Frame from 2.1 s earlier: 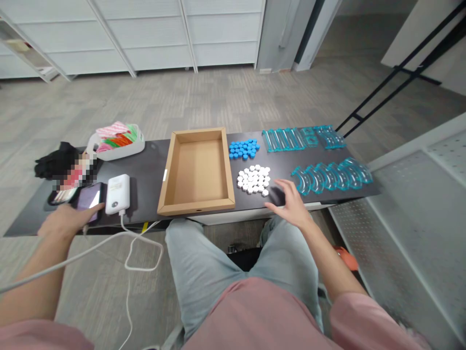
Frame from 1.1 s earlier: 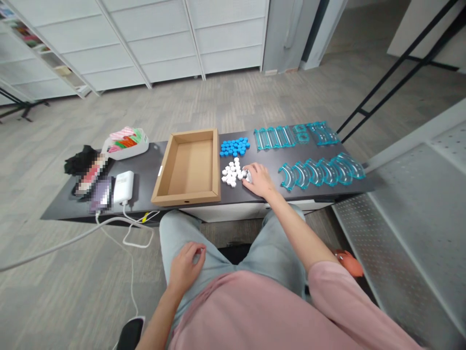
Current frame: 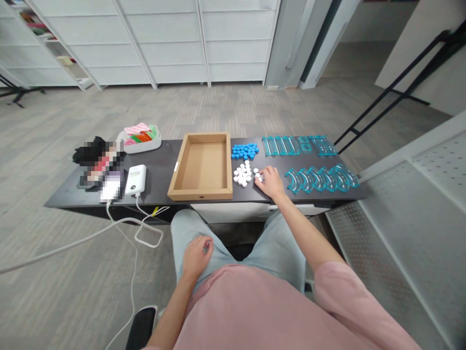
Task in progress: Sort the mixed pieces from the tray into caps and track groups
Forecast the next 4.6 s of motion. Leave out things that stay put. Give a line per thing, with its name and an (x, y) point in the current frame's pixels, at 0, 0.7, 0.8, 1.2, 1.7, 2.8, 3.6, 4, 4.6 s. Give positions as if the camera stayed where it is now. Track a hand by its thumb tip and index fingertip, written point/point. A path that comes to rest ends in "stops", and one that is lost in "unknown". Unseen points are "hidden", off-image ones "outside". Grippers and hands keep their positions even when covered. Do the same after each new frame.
handful of white caps: (259, 176) (202, 173) (196, 177) (196, 177) (196, 177) (196, 177) hidden hidden hidden
handful of white caps: (243, 174) (243, 174) (243, 174) (243, 174) (243, 177) (254, 179) (206, 170) (193, 175) (193, 175)
left hand: (209, 242)/(212, 244) (209, 240)/(213, 242) (209, 240)/(213, 242) (209, 238)/(214, 238) (168, 214)/(169, 209) (157, 178)/(164, 178) (156, 177)/(163, 178) (163, 174)/(165, 174) (165, 175)/(167, 174)
right hand: (255, 178)/(259, 178) (199, 173)/(199, 169) (197, 172)/(196, 168) (244, 179)/(246, 164) (236, 186)/(235, 172) (247, 181)/(246, 177) (200, 166)/(199, 161) (244, 172)/(244, 159) (232, 182)/(231, 167)

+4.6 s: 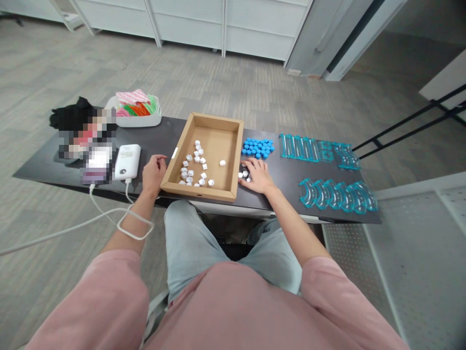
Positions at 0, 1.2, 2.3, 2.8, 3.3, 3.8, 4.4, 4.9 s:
few white caps: (245, 174) (254, 146) hidden hidden hidden hidden hidden hidden
pair of white caps: hidden (252, 172) (250, 174) (214, 170) hidden hidden hidden hidden
handful of blue caps: (265, 148) (265, 148) (265, 148) (265, 148) (261, 149) (259, 166) (254, 170) (258, 172)
right hand: (238, 180)/(239, 163) (246, 143)/(250, 144) (246, 173)/(245, 174) (221, 157)/(219, 149) (249, 161)/(259, 139) (253, 171)/(254, 159) (250, 174)/(249, 165) (248, 180)/(251, 163)

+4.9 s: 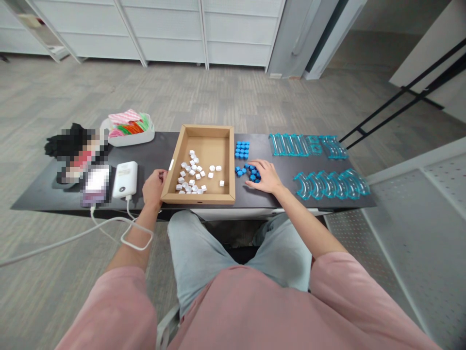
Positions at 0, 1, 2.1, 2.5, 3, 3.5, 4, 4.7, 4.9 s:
handful of blue caps: (253, 173) (260, 166) (200, 185) (200, 185) (200, 185) hidden hidden hidden hidden
few blue caps: (240, 171) (240, 171) (240, 171) (242, 171) (249, 161) (203, 177) (202, 183) hidden hidden
right hand: (245, 182)/(246, 165) (254, 167)/(254, 160) (240, 174)/(244, 161) (236, 178)/(237, 164) (241, 160)/(242, 159) (194, 168)/(192, 166) (243, 180)/(241, 180) (236, 160)/(238, 146) (236, 163)/(238, 139)

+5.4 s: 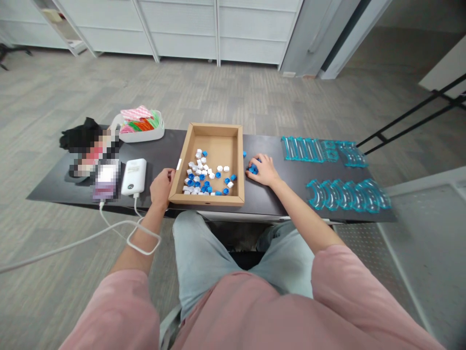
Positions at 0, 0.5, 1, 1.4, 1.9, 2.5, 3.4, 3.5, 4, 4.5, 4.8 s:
cluster of blue caps: (253, 168) (254, 152) (207, 179) (207, 179) (207, 179) (207, 179) hidden hidden hidden hidden hidden
pair of curved teal tracks: (323, 194) (323, 194) (323, 194) (323, 194) (323, 194) (295, 189) (233, 152) (215, 145) stops
bunch of curved teal tracks: (358, 196) (358, 196) (358, 196) (358, 196) (358, 196) (358, 196) (358, 196) (358, 196) (358, 196) (354, 194) (328, 190)
left hand: (173, 172)/(176, 173) (173, 172)/(177, 173) (174, 171)/(177, 173) (174, 171)/(177, 173) (173, 173)/(172, 173) (170, 174)/(170, 172) (173, 172)/(176, 173) (173, 172)/(177, 173) (174, 172)/(178, 172) (172, 172)/(173, 168) (169, 178)/(170, 160)
right hand: (246, 172)/(248, 168) (244, 146)/(241, 147) (245, 149)/(239, 143) (246, 151)/(246, 148) (270, 173)/(269, 164) (287, 198)/(282, 185) (239, 159)/(233, 154) (222, 152)/(216, 149) (265, 162)/(263, 156) (336, 194)/(344, 187) (314, 197)/(318, 185)

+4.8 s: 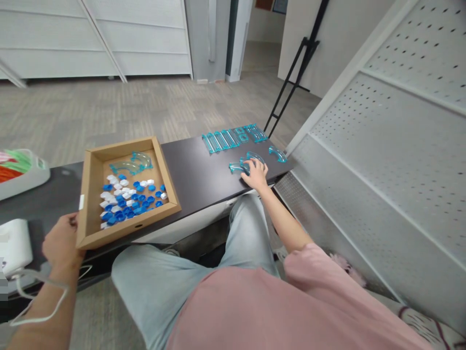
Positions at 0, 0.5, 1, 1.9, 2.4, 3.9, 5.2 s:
bunch of curved teal tracks: (247, 164) (209, 175) (208, 172) (126, 193) (121, 198) stops
curved teal track: (277, 154) (277, 154) (277, 154) (277, 154) (277, 154) (139, 163) hidden
left hand: (79, 224)/(73, 203) (79, 215)/(84, 214) (85, 215)/(89, 214) (86, 213)/(95, 212) (86, 213)/(94, 212) (81, 217)/(89, 213) (84, 217)/(88, 216)
right hand: (243, 174)/(243, 164) (209, 183)/(209, 175) (211, 176)/(212, 174) (137, 198)/(136, 193) (167, 182)/(165, 175) (144, 169)/(143, 166) unknown

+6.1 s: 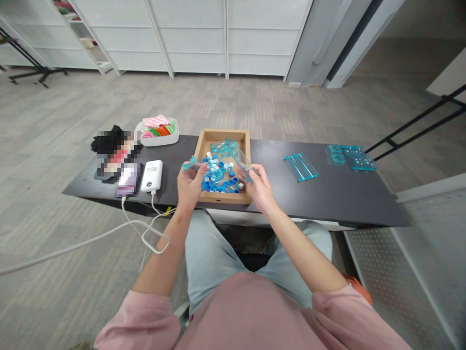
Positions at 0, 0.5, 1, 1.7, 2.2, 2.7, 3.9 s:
straight teal track: (194, 164) (206, 154) (217, 149) (217, 149) (217, 149) hidden hidden
straight teal track: (244, 167) (234, 161) (239, 166) (239, 166) (239, 166) hidden hidden
straight teal track: (294, 168) (294, 168) (294, 164) (264, 182) (198, 186) (206, 171) hidden
pair of straight teal tracks: (305, 166) (305, 166) (302, 164) (272, 183) (260, 180) (236, 151) (228, 148)
left hand: (209, 164)/(204, 167) (207, 160)/(208, 156) (204, 156)/(209, 154) (253, 192)/(251, 173) (211, 180)/(209, 180) (216, 181)/(210, 172) unknown
right hand: (245, 170)/(245, 172) (235, 168)/(233, 163) (288, 175)/(293, 161) (280, 192)/(268, 185) (267, 195)/(257, 188) (233, 152)/(235, 146) (322, 156)/(327, 153)

